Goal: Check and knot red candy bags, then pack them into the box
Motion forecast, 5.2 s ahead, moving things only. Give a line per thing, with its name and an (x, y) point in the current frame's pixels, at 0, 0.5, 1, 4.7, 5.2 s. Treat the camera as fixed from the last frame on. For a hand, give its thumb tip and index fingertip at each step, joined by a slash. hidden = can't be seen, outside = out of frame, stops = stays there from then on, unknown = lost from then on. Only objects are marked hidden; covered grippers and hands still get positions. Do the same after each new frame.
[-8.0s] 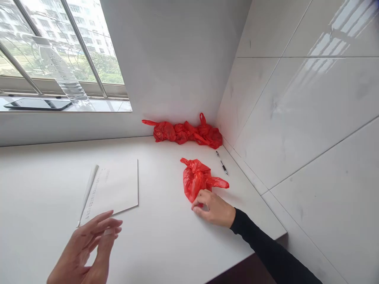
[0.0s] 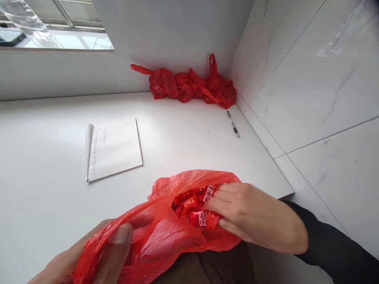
red plastic candy bag: (181, 221) (191, 201) (192, 214) hidden hidden
red plastic candy bag: (162, 83) (162, 83) (162, 83) (162, 83) (151, 89)
right hand: (220, 211)/(213, 214) (260, 184)/(255, 181) (245, 200)/(238, 175) (169, 111)/(172, 106) (154, 108)/(155, 101)

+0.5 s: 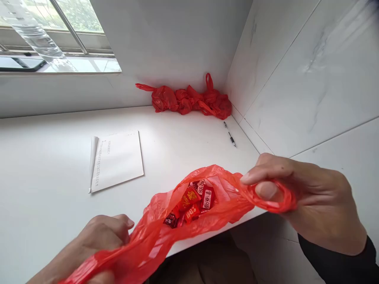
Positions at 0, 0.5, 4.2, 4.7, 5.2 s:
red plastic candy bag: (189, 207) (189, 215) hidden hidden hidden
red plastic candy bag: (164, 99) (164, 99) (164, 99) (154, 103) (177, 150)
right hand: (249, 191)/(243, 188) (234, 204)/(225, 183) (170, 123)/(173, 118) (156, 120)/(157, 115) (196, 147)/(195, 146)

